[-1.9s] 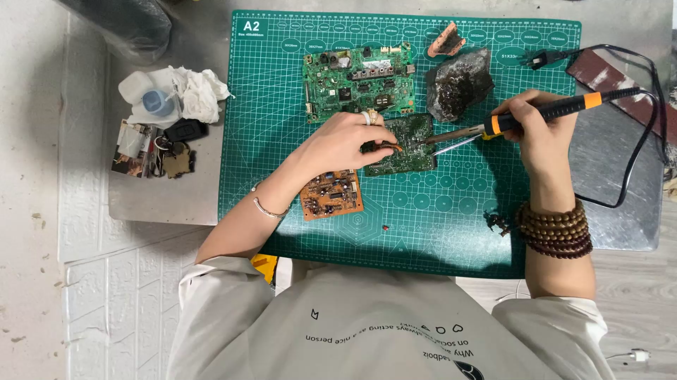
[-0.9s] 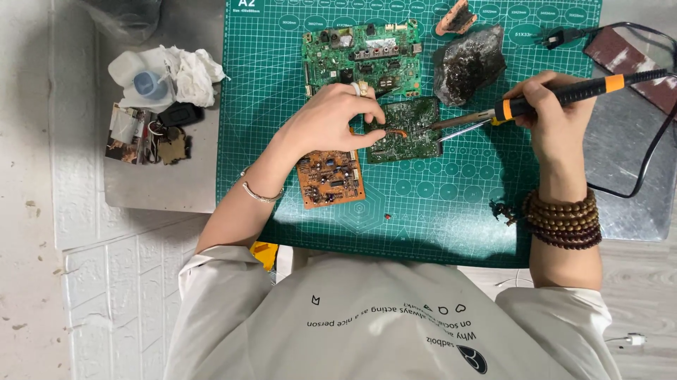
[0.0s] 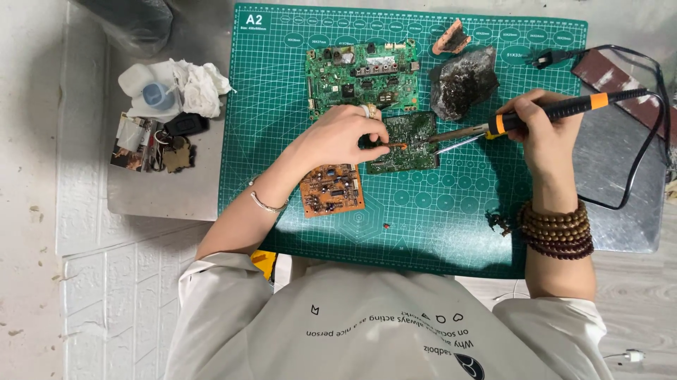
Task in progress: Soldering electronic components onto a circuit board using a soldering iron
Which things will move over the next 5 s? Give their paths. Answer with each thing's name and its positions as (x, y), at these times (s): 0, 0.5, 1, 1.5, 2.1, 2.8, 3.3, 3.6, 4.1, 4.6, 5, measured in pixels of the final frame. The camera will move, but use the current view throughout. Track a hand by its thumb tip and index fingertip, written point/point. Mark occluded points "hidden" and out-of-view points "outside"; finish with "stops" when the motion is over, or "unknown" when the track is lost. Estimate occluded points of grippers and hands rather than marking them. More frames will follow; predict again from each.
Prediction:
left hand: (387, 150)/(384, 146) (388, 150)/(385, 145) (389, 148)/(390, 138) (393, 151)/(395, 144) (391, 151)/(392, 144) (387, 151)/(386, 145) (390, 150)/(391, 139) (397, 150)/(399, 139) stops

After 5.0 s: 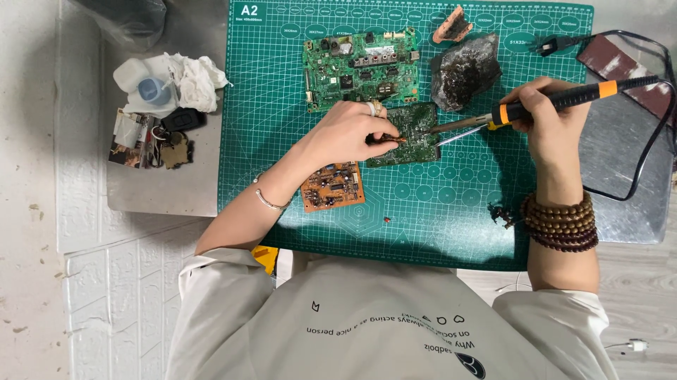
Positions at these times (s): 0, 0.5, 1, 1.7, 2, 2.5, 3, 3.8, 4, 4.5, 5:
black and orange soldering iron: (540, 106) (539, 105) (540, 105) (540, 105) (541, 105) (543, 107) (542, 106) (540, 105) (532, 107) (515, 106) (513, 106)
left hand: (395, 144)/(398, 136) (395, 146)/(393, 140) (395, 147)/(389, 140) (394, 148)/(388, 141) (393, 150)/(387, 141) (385, 140)/(378, 135) (372, 148)/(377, 136) (379, 147)/(373, 141) (379, 147)/(372, 143) (380, 154)/(371, 139) (387, 142)/(377, 140)
right hand: (523, 88)/(508, 103) (524, 88)/(509, 102) (524, 88)/(510, 103) (526, 87)/(515, 102) (526, 87)/(512, 102) (526, 87)/(512, 102) (526, 87)/(513, 102) (524, 88)/(512, 102) (516, 88)/(501, 102) (497, 89)/(486, 99) (495, 90)/(484, 99)

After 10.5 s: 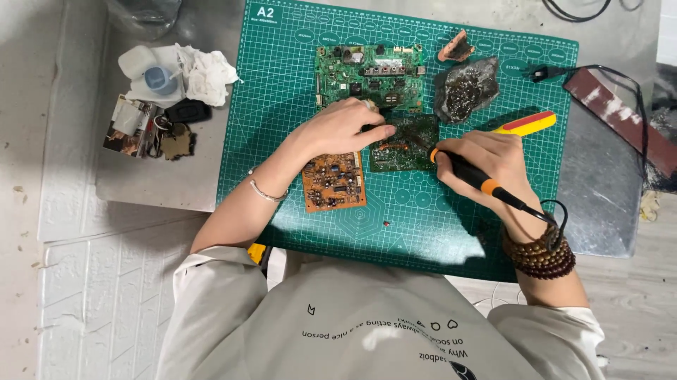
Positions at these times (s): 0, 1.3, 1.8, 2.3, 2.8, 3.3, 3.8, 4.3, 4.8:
black and orange soldering iron: (463, 171) (483, 151) (502, 139) (504, 135) (508, 134) (506, 133) (505, 133) (507, 132) (505, 123)
left hand: (393, 131)/(384, 134) (395, 135)/(361, 140) (395, 134)/(366, 146) (394, 135)/(367, 145) (394, 135)/(365, 145) (393, 135)/(367, 146) (393, 135)/(366, 146) (393, 134)/(363, 143) (394, 138)/(367, 147)
right hand: (435, 154)/(432, 151) (462, 132)/(456, 140) (488, 121)/(480, 132) (492, 118)/(478, 125) (499, 115)/(487, 125) (497, 116)/(487, 124) (495, 115)/(482, 124) (499, 114)/(485, 122) (491, 109)/(482, 118)

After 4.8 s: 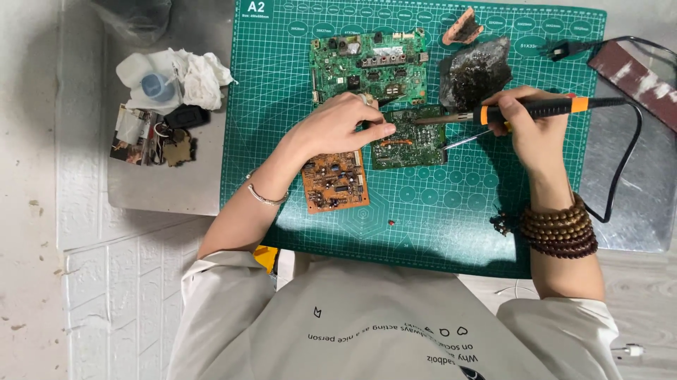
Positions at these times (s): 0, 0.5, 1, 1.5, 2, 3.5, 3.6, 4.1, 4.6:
left hand: (393, 133)/(366, 143) (393, 131)/(364, 141) (394, 131)/(367, 142) (394, 132)/(363, 143) (393, 132)/(365, 142) (394, 132)/(360, 142) (393, 132)/(361, 142) (393, 130)/(358, 140) (394, 130)/(354, 137)

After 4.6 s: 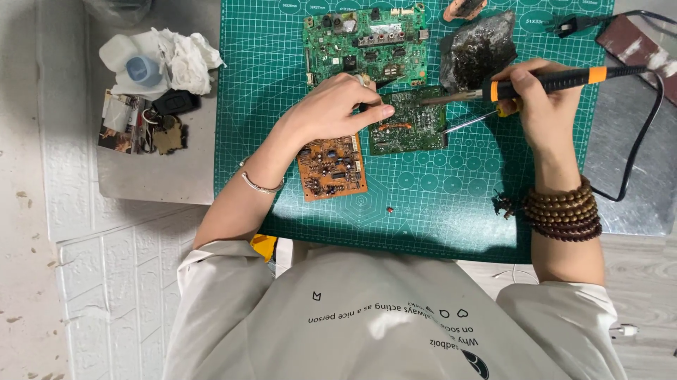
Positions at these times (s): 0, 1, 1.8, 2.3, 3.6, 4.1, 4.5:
black and orange soldering iron: (529, 85) (528, 86) (528, 87) (528, 87) (532, 94) (595, 75) (594, 75)
left hand: (393, 113)/(351, 121) (392, 114)/(355, 125) (389, 116)/(383, 119) stops
right hand: (516, 67)/(507, 80) (514, 69)/(502, 80) (514, 68)/(506, 83) (512, 69)/(504, 82) (516, 75)/(506, 87) (603, 53)/(590, 61) (599, 56)/(587, 59)

